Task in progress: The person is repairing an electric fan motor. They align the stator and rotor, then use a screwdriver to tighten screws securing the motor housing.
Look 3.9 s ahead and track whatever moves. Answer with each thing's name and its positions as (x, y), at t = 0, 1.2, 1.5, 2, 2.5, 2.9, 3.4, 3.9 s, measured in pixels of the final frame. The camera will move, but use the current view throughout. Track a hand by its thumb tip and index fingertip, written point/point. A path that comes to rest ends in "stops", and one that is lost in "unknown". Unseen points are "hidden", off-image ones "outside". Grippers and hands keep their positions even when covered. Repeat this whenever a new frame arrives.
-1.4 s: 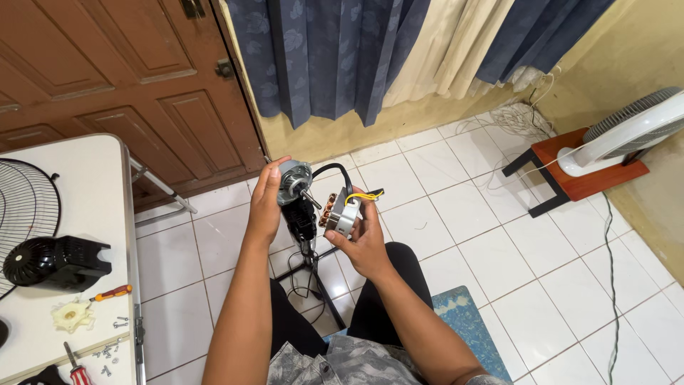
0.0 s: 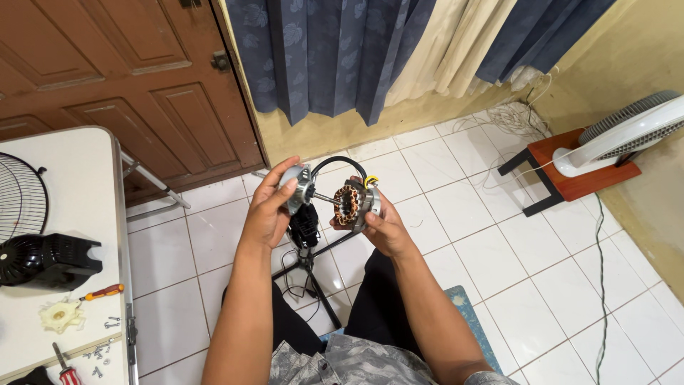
silver front motor housing with rotor: (298, 188) (275, 178) (277, 166) (280, 154) (282, 153) (283, 154) (285, 158) (288, 162)
copper-wound stator with rear housing: (356, 204) (349, 195) (350, 190) (351, 188) (354, 189) (353, 188) (352, 190) (351, 195)
black fan stand: (305, 246) (295, 242) (295, 234) (296, 224) stops
left hand: (293, 182)/(296, 159) (309, 220)/(258, 174) (309, 207)/(264, 161) (307, 197)/(268, 146) (290, 180)/(281, 126) (293, 175)/(283, 130) (290, 178)/(284, 133) (291, 181)/(289, 139)
right hand: (367, 214)/(352, 181) (364, 192)/(343, 181) (365, 188)/(344, 179) (365, 186)/(347, 175) (367, 187)/(349, 176) (366, 187)/(349, 175) (364, 189)/(347, 176) (360, 196)/(349, 173)

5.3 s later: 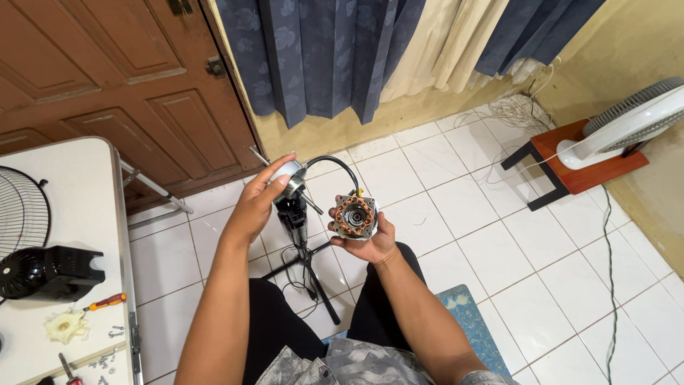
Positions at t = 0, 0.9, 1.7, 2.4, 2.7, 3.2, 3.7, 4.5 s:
copper-wound stator with rear housing: (355, 216) (343, 198) (325, 192) (313, 194) (308, 195) (301, 196) (299, 194) (292, 193)
left hand: (286, 177)/(294, 157) (303, 181)/(300, 162) (288, 177)/(289, 155) (283, 176)/(286, 156) (283, 176)/(287, 156) (276, 173)/(288, 158) (268, 169)/(288, 160) (266, 169)/(289, 164)
right hand: (384, 213)/(337, 198) (342, 217)/(348, 176) (313, 215)/(334, 168) (299, 217)/(323, 168) (292, 217)/(319, 168) (286, 216)/(315, 169) (282, 216)/(313, 169) (278, 214)/(308, 167)

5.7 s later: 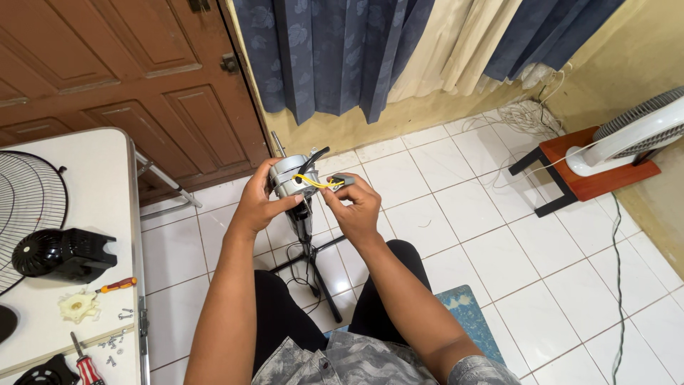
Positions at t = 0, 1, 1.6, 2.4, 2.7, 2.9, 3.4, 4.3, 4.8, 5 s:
left hand: (300, 199)/(290, 163) (312, 201)/(287, 161) (314, 195)/(285, 159) (314, 196)/(284, 160) (312, 195)/(282, 161) (314, 194)/(283, 161) (304, 205)/(284, 166) (291, 203)/(281, 163) stops
right hand: (323, 189)/(331, 197) (297, 183)/(296, 172) (301, 179)/(310, 177) (298, 176)/(315, 178) (297, 194)/(321, 172) (289, 210)/(319, 169) (284, 204)/(318, 181) (303, 211)/(305, 162) (298, 194)/(299, 160) (296, 193)/(295, 151)

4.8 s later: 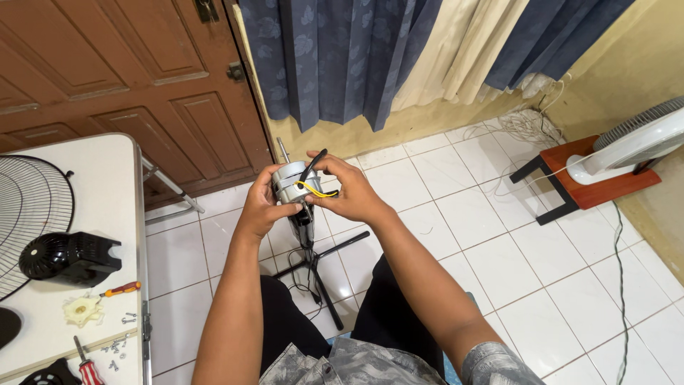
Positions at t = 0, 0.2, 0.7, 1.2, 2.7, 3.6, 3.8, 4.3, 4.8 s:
silver front motor housing with rotor: (291, 174) (291, 175) (292, 172) (289, 162) (285, 165) (285, 167) (285, 167) (288, 164) (286, 153)
copper-wound stator with rear housing: (297, 187) (297, 187) (298, 184) (296, 175) (293, 177) (292, 180) (292, 180) (294, 176) (291, 166)
left hand: (299, 208)/(291, 170) (302, 205)/(291, 170) (301, 190)/(285, 168) (296, 175)/(283, 161) (295, 177)/(280, 168) (288, 182)/(280, 166) (288, 184)/(280, 166) (292, 188)/(278, 160) (289, 180)/(267, 151)
right hand: (307, 201)/(309, 168) (306, 200)/(305, 159) (304, 195)/(299, 158) (302, 185)/(301, 153) (330, 188)/(330, 184) (321, 175)/(318, 161) (302, 181)/(295, 155) (303, 182)/(300, 150) (330, 155)/(321, 152)

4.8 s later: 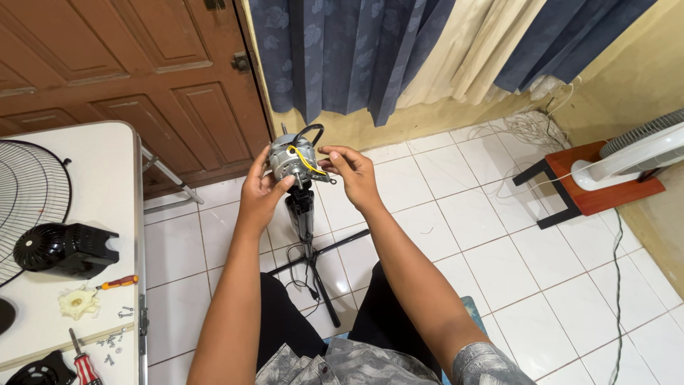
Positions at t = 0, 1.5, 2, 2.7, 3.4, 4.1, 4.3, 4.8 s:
silver front motor housing with rotor: (290, 150) (285, 132) stops
copper-wound stator with rear housing: (294, 164) (289, 146) stops
red-and-white handled screwdriver: (83, 364) (83, 364) (83, 364) (83, 364) (85, 360) (147, 289) (155, 278) (138, 288)
left hand: (291, 178)/(270, 147) (279, 186)/(257, 161) (236, 239)/(223, 219) (119, 348)/(103, 344) (104, 368)/(100, 378) (156, 322)/(149, 315) (118, 325)/(114, 323) (97, 330)/(93, 323)
right hand: (335, 153)/(325, 150) (351, 174)/(346, 173) (286, 223)/(285, 222) (154, 302)/(151, 301) (135, 331)/(137, 329) (139, 300)/(136, 293) (148, 293)/(146, 288) (129, 301)/(145, 296)

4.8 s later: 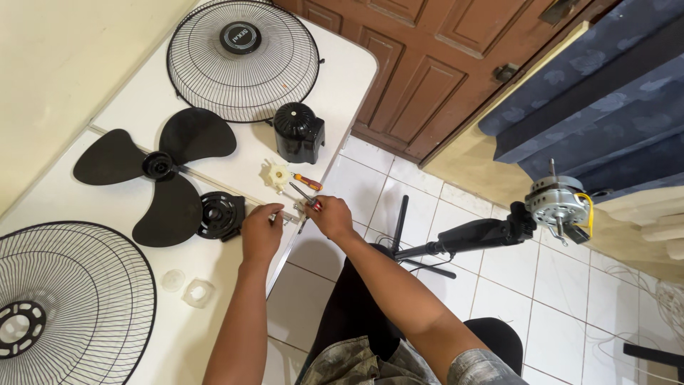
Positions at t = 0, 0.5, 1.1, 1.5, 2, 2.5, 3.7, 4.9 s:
red-and-white handled screwdriver: (314, 203) (314, 201) (325, 202) (326, 201) (330, 199) (352, 205) (525, 265) (553, 277)
small silver screw: hidden hidden hidden hidden hidden (329, 210) hidden (539, 268)
small silver screw: hidden hidden hidden hidden (294, 214) (307, 199) (486, 255) (530, 253)
left hand: (280, 213)/(281, 206) (289, 202)/(297, 198) (294, 204)/(297, 203) (290, 210)/(288, 207) (290, 215)/(287, 210) (303, 198)/(306, 194) (484, 250)/(486, 246) (531, 254)/(529, 251)
right hand: (305, 208)/(314, 213) (305, 208)/(316, 209) (314, 209)/(319, 211) (315, 207)/(318, 211) (316, 208)/(320, 210) (333, 210)/(335, 211) (530, 276)/(514, 260) (539, 270)/(546, 266)

